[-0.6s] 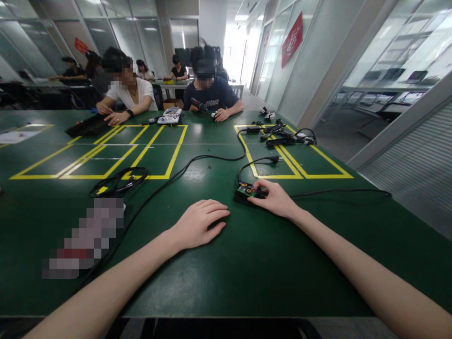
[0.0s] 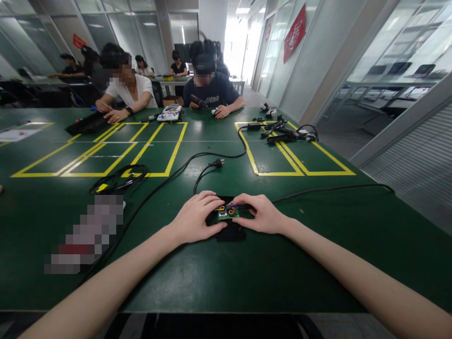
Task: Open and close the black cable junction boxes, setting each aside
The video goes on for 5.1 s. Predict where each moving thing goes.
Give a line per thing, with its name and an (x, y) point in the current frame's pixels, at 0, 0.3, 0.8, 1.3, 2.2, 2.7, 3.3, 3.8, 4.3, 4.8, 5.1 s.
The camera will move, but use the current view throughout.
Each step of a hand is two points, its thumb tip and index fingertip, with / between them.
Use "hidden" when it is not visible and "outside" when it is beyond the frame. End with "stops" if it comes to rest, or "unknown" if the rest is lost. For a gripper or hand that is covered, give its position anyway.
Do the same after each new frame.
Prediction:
black cable junction box: (229, 215) (229, 215) (226, 210) (225, 208) (226, 206) (226, 207) stops
left hand: (224, 224)/(227, 206) (224, 220)/(226, 203) (217, 206)/(217, 205) (217, 199)/(215, 202) (212, 208)/(215, 210) (213, 209)/(216, 213) (214, 207)/(215, 212) (212, 199)/(214, 196) (213, 199)/(214, 196) (212, 200)/(214, 198) (206, 201)/(214, 200)
right hand: (234, 220)/(231, 209) (233, 221)/(229, 207) (231, 215)/(225, 205) (237, 204)/(238, 201) (239, 209)/(240, 210) (241, 211)/(241, 213) (240, 205)/(237, 205) (233, 201)/(231, 194) (233, 199)/(230, 195) (235, 198)/(232, 197) (235, 203)/(231, 199)

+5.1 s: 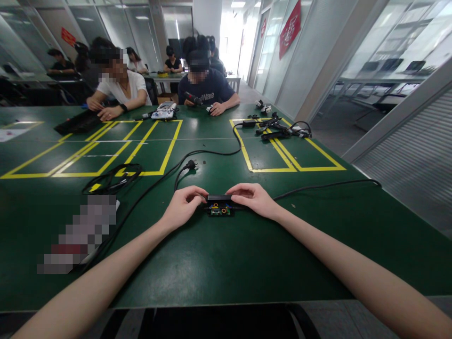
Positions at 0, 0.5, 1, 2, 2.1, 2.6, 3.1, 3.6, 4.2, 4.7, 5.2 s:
left hand: (200, 198)/(208, 197) (210, 203)/(213, 200) (213, 217)/(214, 204) (219, 214)/(218, 204) (222, 217)/(217, 205) (223, 217)/(219, 203) (222, 210)/(215, 208) (222, 214)/(212, 209) (222, 218)/(219, 203) (218, 211)/(224, 196) (221, 212)/(218, 199)
right hand: (229, 199)/(225, 196) (231, 210)/(224, 201) (233, 216)/(224, 203) (226, 214)/(219, 205) (225, 214)/(219, 205) (224, 215)/(220, 204) (225, 216)/(218, 204) (225, 213)/(219, 203) (224, 205)/(221, 203) (229, 194)/(232, 199) (226, 211)/(219, 200)

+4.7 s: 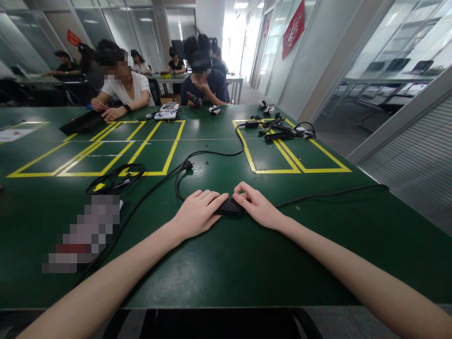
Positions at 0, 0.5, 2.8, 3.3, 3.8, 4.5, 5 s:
black cable junction box: (227, 207) (225, 206) (314, 165) (315, 166) (316, 166) (311, 165) (309, 166)
left hand: (221, 213)/(228, 197) (224, 213)/(221, 200) (220, 216)/(223, 215) stops
right hand: (232, 195)/(236, 200) (230, 212)/(222, 201) (304, 169)/(310, 165) unknown

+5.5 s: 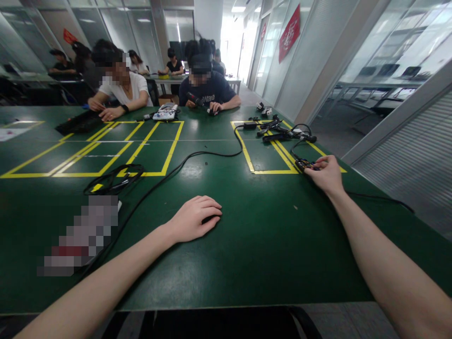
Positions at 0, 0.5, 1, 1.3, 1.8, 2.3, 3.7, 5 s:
black cable junction box: (307, 166) (298, 167) (289, 168) (284, 169) (222, 219) (224, 218) (223, 212) (221, 213)
left hand: (219, 218)/(223, 219) (219, 218)/(223, 219) (219, 219)/(222, 219) (220, 218)/(223, 218) (224, 224)/(228, 206) (223, 230)/(229, 198) (210, 206)/(215, 200) (216, 227)/(213, 215)

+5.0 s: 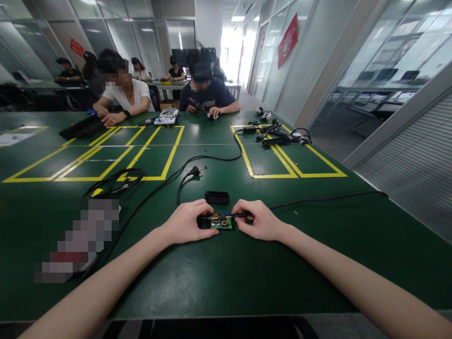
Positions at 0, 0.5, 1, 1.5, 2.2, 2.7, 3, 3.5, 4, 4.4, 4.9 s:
black cable junction box: (220, 218) (219, 214) stops
left hand: (215, 232)/(212, 220) (213, 225)/(209, 215) (203, 216)/(206, 216) (204, 215)/(205, 218) (206, 214)/(205, 220) (206, 214)/(206, 220) (206, 210)/(208, 215) (205, 203)/(204, 197) (208, 203)/(206, 203) (208, 203)/(207, 198) (208, 203)/(207, 199)
right hand: (237, 220)/(236, 220) (235, 216)/(233, 216) (234, 216)/(232, 216) (235, 214)/(234, 216) (231, 221)/(235, 219) (233, 215)/(233, 218) (230, 202)/(229, 201) (226, 203)/(220, 197) (229, 204)/(225, 195) stops

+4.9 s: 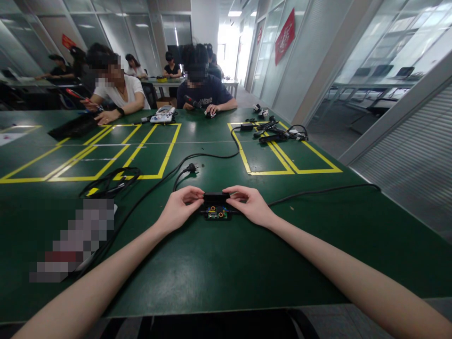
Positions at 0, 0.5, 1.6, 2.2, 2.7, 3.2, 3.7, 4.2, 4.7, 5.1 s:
left hand: (205, 201)/(203, 197) (202, 198)/(205, 197) (210, 215)/(211, 205) (212, 218)/(214, 205) (217, 219)/(215, 210) (218, 223)/(217, 210) (217, 221)/(217, 209) (216, 218)/(218, 206) (215, 209)/(214, 213) (218, 216)/(214, 209)
right hand: (226, 201)/(221, 194) (228, 193)/(221, 194) (228, 203)/(221, 206) (225, 218)/(215, 205) (220, 219)/(214, 209) (218, 225)/(219, 213) (218, 224)/(215, 210) (221, 221)/(215, 208) (225, 217)/(215, 209) (224, 215)/(219, 202)

